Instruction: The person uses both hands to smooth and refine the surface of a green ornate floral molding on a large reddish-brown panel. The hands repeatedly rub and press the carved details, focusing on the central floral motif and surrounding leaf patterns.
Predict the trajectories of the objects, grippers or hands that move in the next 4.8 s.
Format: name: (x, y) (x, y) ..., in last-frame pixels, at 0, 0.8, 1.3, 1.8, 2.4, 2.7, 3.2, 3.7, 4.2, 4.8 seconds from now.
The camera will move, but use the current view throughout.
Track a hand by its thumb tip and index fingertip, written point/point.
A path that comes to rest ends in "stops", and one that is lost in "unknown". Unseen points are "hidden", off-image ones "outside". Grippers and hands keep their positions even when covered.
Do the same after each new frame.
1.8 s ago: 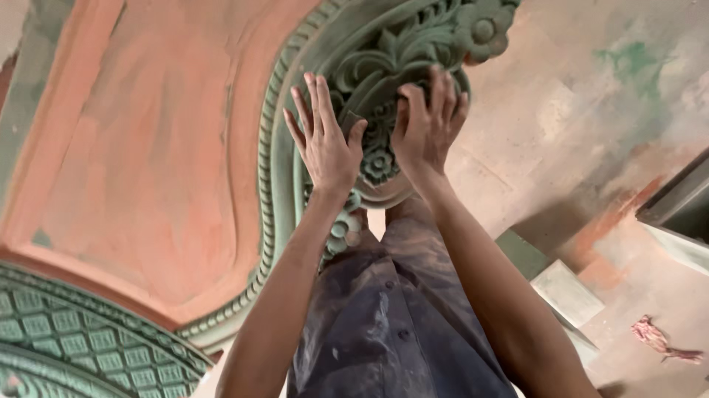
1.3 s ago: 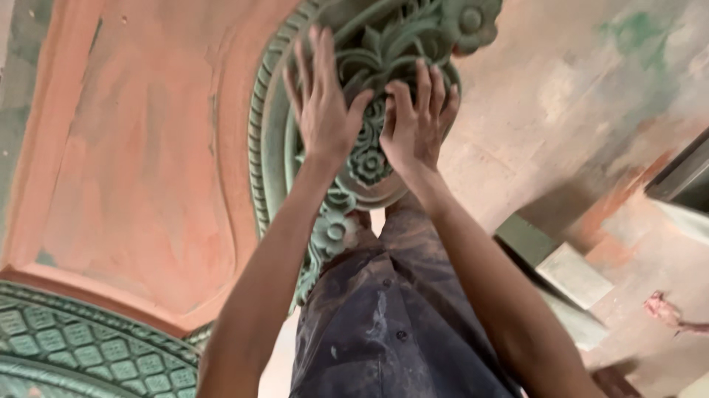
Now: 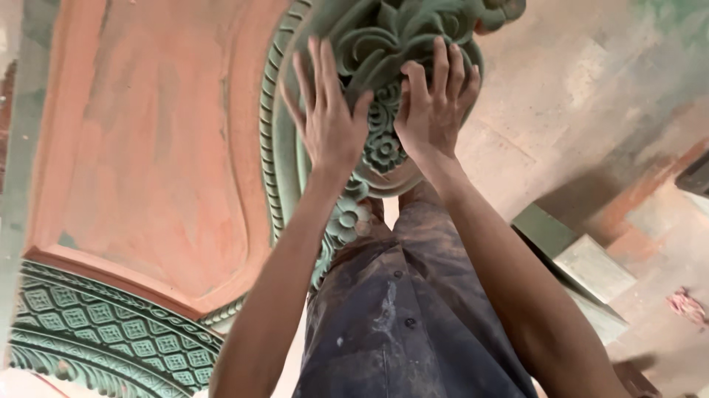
small dark sandpaper piece: (350, 97) (339, 132) (351, 123) (342, 140) (348, 130) (342, 141) (343, 116) (381, 87) (366, 103) (362, 98)
left hand: (368, 93)/(320, 42) (355, 136)/(297, 75) (364, 128)/(315, 63) (361, 138)/(312, 86) (365, 122)/(302, 92) (361, 126)/(288, 91) (364, 113)/(296, 75) (397, 94)/(357, 24) (382, 110)/(352, 35) (380, 105)/(334, 37)
right hand: (411, 82)/(409, 70) (409, 81)/(407, 72) (412, 79)/(409, 68) (413, 77)/(412, 65) (413, 77)/(411, 66) (408, 83)/(408, 74) (423, 94)/(441, 65) (427, 104)/(439, 77) (423, 104)/(434, 77) (421, 107)/(432, 80)

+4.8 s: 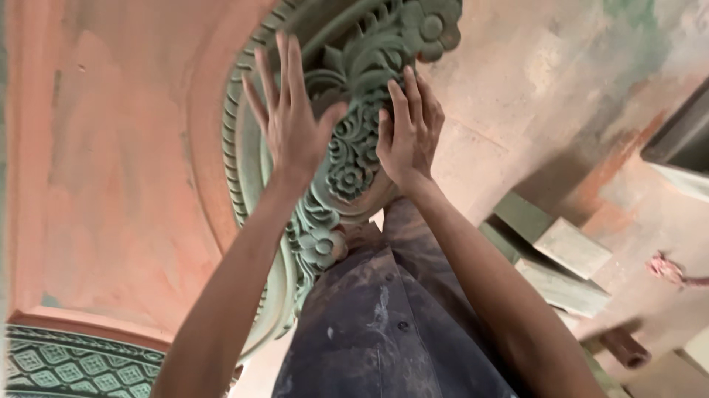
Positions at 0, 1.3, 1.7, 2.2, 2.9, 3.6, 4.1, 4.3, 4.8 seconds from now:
small dark sandpaper piece: (325, 105) (331, 105) (327, 112) (330, 110) (342, 89) (357, 84) (376, 79) (388, 71) (392, 68)
left hand: (344, 110)/(287, 47) (350, 115)/(278, 49) (346, 117)/(281, 50) (351, 105)/(296, 40) (365, 97)/(310, 18) (376, 100)/(340, 12) (403, 94)/outside (414, 92)/outside (405, 103)/outside
right hand: (385, 109)/(392, 82) (380, 120)/(390, 91) (377, 121)/(386, 94) (400, 112)/(429, 82) (410, 108)/(438, 85) (411, 107)/(439, 83) (411, 109)/(439, 84) (417, 105)/(443, 81) (423, 105)/(444, 82)

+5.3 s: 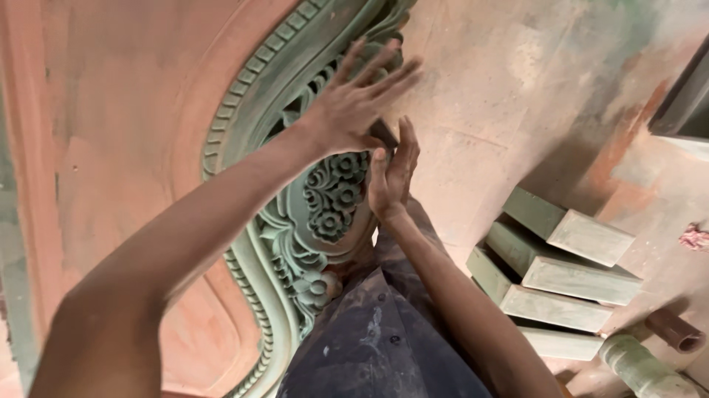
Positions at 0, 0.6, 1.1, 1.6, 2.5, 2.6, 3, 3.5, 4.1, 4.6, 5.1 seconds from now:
small dark sandpaper piece: (381, 132) (364, 121) (327, 114) (316, 126) (303, 146) (302, 150) (304, 167) (305, 187) (275, 219) (269, 213) (290, 207)
left hand: (376, 158)/(410, 68) (381, 146)/(366, 46) (358, 129)/(316, 39) (340, 117)/(266, 79) (334, 192)/(312, 156) (328, 200)/(310, 163) (349, 159)/(327, 113) (346, 226)/(312, 188) (330, 212)/(279, 213) (313, 196)/(270, 204) (357, 203)/(322, 196)
right hand: (379, 152)/(404, 121) (380, 145)/(406, 119) (383, 137)/(410, 111) (386, 130)/(413, 108) (388, 119)/(411, 95) (392, 117)/(414, 97) (394, 116)/(415, 96) (393, 104)/(414, 80) (367, 122)/(382, 71) (337, 79)/(325, 31) (335, 88)/(320, 48)

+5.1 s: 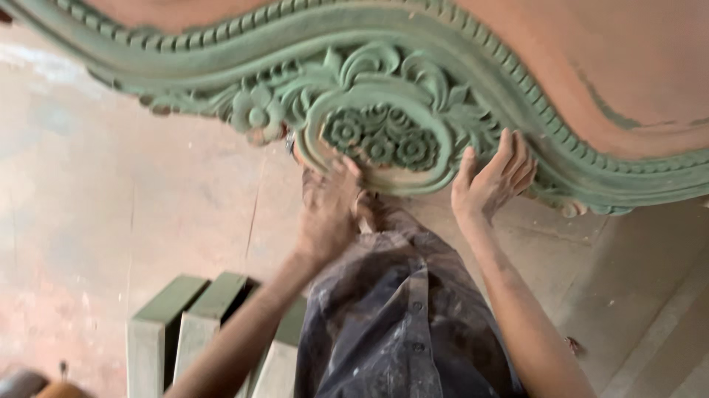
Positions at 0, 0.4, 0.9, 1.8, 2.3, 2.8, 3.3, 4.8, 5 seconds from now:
small dark sandpaper piece: (334, 140) (350, 158) (369, 179) hidden hidden hidden hidden hidden hidden
left hand: (365, 204)/(350, 165) (384, 222)/(376, 181) (384, 231)/(392, 190) (371, 213)/(373, 180) (367, 210)/(376, 177) (372, 207)/(377, 177) (362, 199)/(364, 172) (394, 186)/(402, 146) (383, 203)/(398, 161)
right hand: (470, 147)/(507, 129) (475, 149)/(512, 131) (490, 152)/(519, 133) (425, 195)/(450, 163) (434, 196)/(435, 163) (432, 158)/(429, 129) (394, 154)/(418, 114) (406, 172)/(425, 135) (405, 187)/(426, 152)

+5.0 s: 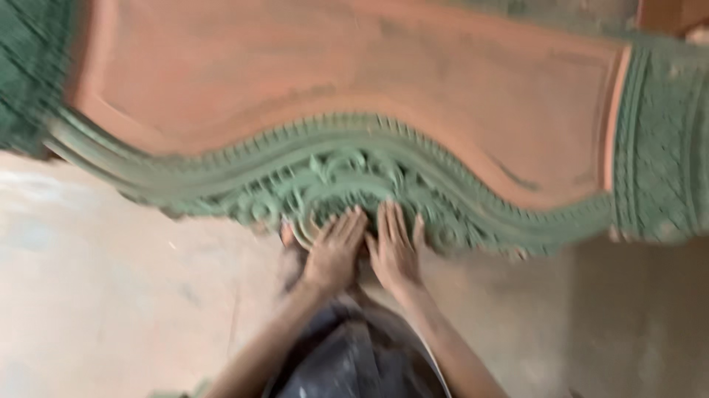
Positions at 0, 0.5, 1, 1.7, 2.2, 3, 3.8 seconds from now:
left hand: (354, 251)/(363, 215) (316, 241)/(328, 216) (314, 223)/(333, 202) (312, 216)/(339, 192) (318, 202)/(344, 185) (313, 189)/(333, 176) (275, 205)/(290, 188)
right hand: (371, 236)/(384, 206) (332, 212)/(352, 189) (326, 216)/(357, 197) (341, 203)/(372, 197) (331, 209)/(365, 201) (315, 208)/(352, 200) (329, 199)/(366, 190)

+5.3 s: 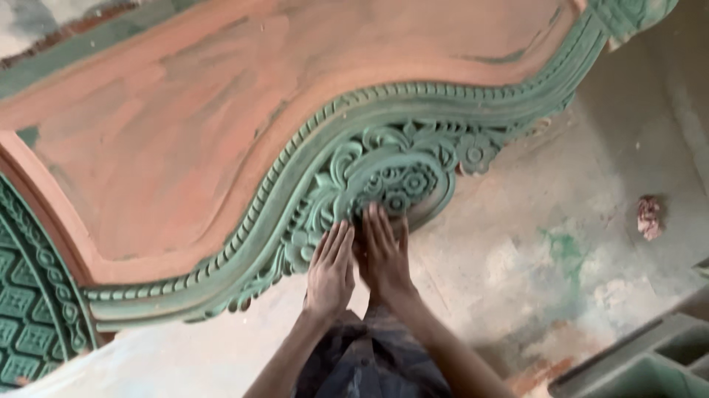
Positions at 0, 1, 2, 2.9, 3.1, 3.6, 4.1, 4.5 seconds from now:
left hand: (348, 252)/(349, 227) (361, 260)/(346, 228) (362, 249)/(349, 220) (386, 261)/(369, 225) (382, 258)/(366, 225) (358, 245)/(342, 217) (388, 245)/(373, 210) (381, 242)/(369, 211)
right hand: (354, 243)/(368, 210) (359, 205)/(370, 175) (351, 253)/(352, 220) (388, 227)/(402, 193) (385, 206)/(398, 183) (381, 196)/(393, 173) (395, 196)/(417, 171) (391, 196)/(412, 170)

